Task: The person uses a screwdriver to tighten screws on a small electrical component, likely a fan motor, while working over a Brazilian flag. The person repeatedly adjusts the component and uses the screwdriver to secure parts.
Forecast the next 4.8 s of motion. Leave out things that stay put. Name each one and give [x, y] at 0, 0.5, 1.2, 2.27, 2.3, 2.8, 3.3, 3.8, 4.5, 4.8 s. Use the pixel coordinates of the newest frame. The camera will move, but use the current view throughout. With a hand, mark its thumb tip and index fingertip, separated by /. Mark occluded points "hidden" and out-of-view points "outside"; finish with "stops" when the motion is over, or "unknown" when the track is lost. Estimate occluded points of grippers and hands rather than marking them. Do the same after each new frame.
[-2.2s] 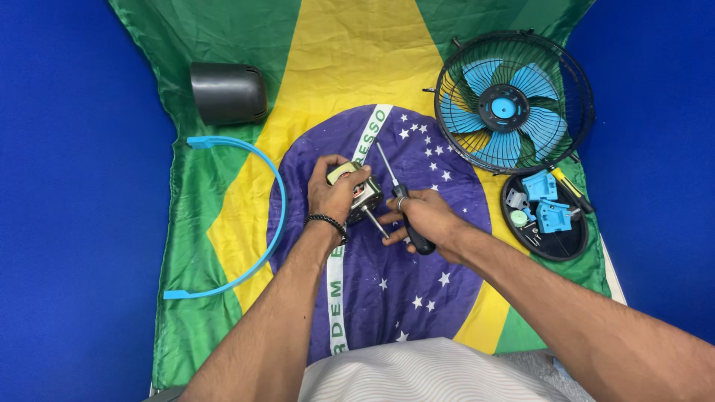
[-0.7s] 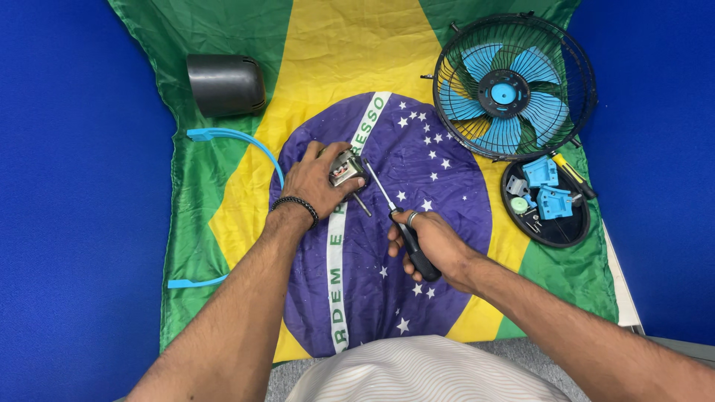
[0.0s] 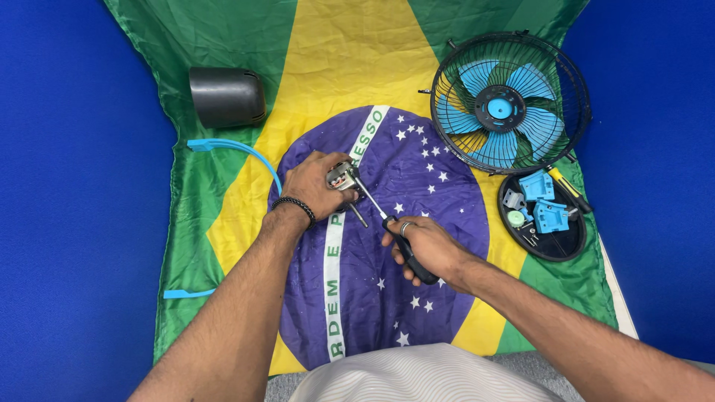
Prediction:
right hand: [394, 221]/[389, 247] [387, 230]/[384, 250] [397, 228]/[378, 247] [394, 225]/[393, 237] [396, 220]/[391, 240] [390, 239]/[392, 236] [404, 229]/[388, 240] [391, 242]/[396, 227] [402, 228]/[387, 238] [399, 230]/[390, 235]

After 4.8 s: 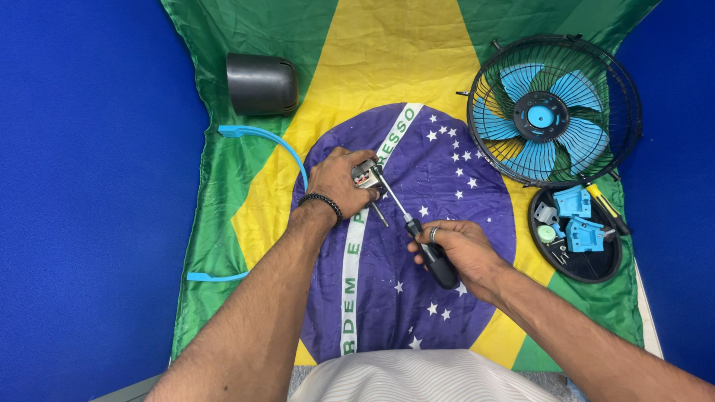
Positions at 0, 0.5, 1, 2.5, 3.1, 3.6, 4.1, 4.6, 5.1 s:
right hand: [423, 234]/[413, 238] [411, 235]/[411, 235] [423, 229]/[411, 238] [422, 231]/[416, 231] [410, 240]/[403, 239] [427, 225]/[413, 233] [416, 243]/[411, 230] [431, 227]/[404, 233] [415, 240]/[411, 225]

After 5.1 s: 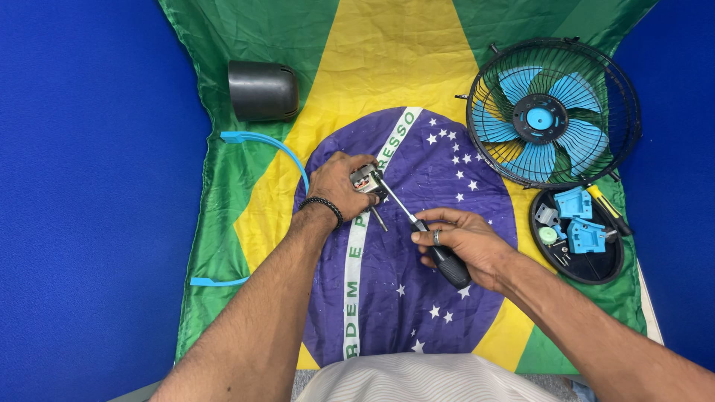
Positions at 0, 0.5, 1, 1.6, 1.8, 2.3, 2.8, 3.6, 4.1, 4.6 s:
right hand: [415, 237]/[411, 222] [425, 226]/[409, 219] [417, 234]/[410, 216] [422, 222]/[408, 218] [417, 230]/[407, 217] [420, 222]/[400, 216] [412, 231]/[402, 210] [416, 233]/[410, 223] [419, 217]/[405, 224] [413, 231]/[410, 223]

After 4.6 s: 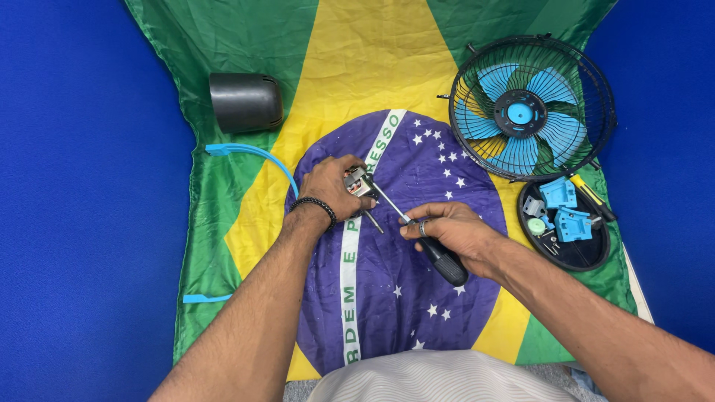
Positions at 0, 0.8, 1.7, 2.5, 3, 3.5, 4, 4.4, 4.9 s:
black-handled screwdriver: [420, 234] [427, 241] [429, 243] [443, 248] [449, 248] [447, 245] [455, 243] [463, 242] [482, 253]
left hand: [373, 208]/[361, 168] [358, 173]/[359, 169] [356, 172]/[361, 170] [372, 170]/[373, 169] [373, 181]/[379, 180] [387, 181]/[391, 180] [419, 195]/[422, 195] [418, 199]/[426, 192] [459, 199]/[460, 198]
right hand: [404, 235]/[401, 227] [413, 240]/[410, 229] [416, 243]/[412, 234] [432, 241]/[423, 237] [439, 240]/[429, 235] [438, 237]/[429, 234] [444, 229]/[437, 233] [453, 229]/[447, 232] [471, 235]/[467, 238]

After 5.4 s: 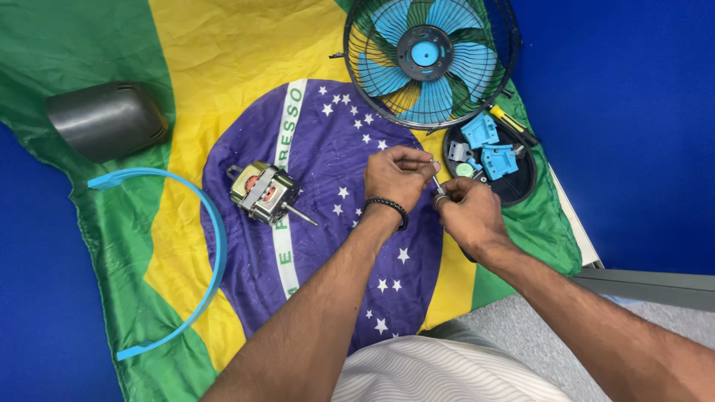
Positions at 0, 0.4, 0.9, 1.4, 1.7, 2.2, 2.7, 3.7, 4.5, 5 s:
small metal fan motor: [264, 191] [264, 191] [264, 191] [264, 191] [264, 191] [244, 204] [249, 200] [235, 206] stops
black-handled screwdriver: [445, 201] [455, 190] [431, 201] [374, 211] [360, 211] [330, 214] [321, 231] [312, 237] [308, 238] [306, 238]
long thin screw: [431, 163] [441, 175] [366, 183] [314, 192] [298, 196] hidden hidden hidden [321, 204] [321, 204]
left hand: [437, 165]/[430, 160] [443, 181]/[436, 176] [368, 188]/[361, 185] [323, 198]/[312, 186] [306, 199]/[295, 186] [279, 219]/[220, 178] [256, 215]/[221, 187] [248, 229]/[232, 179] [255, 221]/[226, 184] [257, 223]/[231, 184]
right hand: [440, 200]/[442, 196] [453, 203]/[456, 192] [424, 211]/[427, 193] [369, 223]/[369, 203] [358, 224]/[358, 201] [327, 221]/[328, 206] [317, 235]/[315, 231] [299, 231]/[295, 237] [296, 237]/[292, 228] [292, 241]/[290, 228]

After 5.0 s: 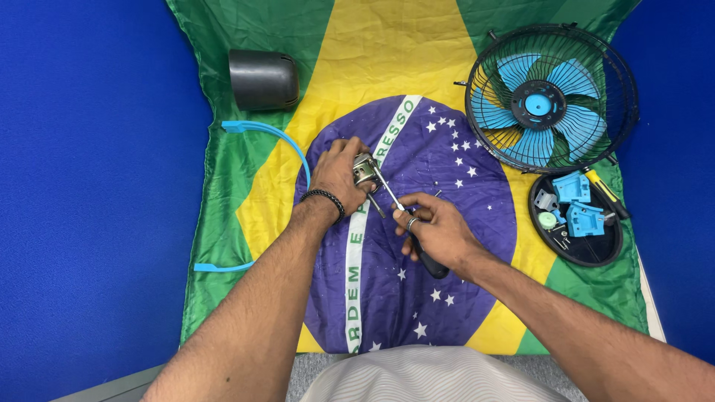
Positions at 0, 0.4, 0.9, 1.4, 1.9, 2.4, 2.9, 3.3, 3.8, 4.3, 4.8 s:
left hand: [370, 191]/[365, 152] [377, 183]/[362, 148] [371, 162]/[361, 151] stops
right hand: [398, 216]/[397, 206] [405, 214]/[391, 225] [420, 216]/[400, 237] [414, 217]/[395, 234] [414, 220]/[396, 233] [406, 224]/[402, 227] [431, 214]/[408, 235] [412, 227]/[406, 232] [433, 215]/[410, 233] [421, 214]/[413, 218] [428, 212]/[408, 230]

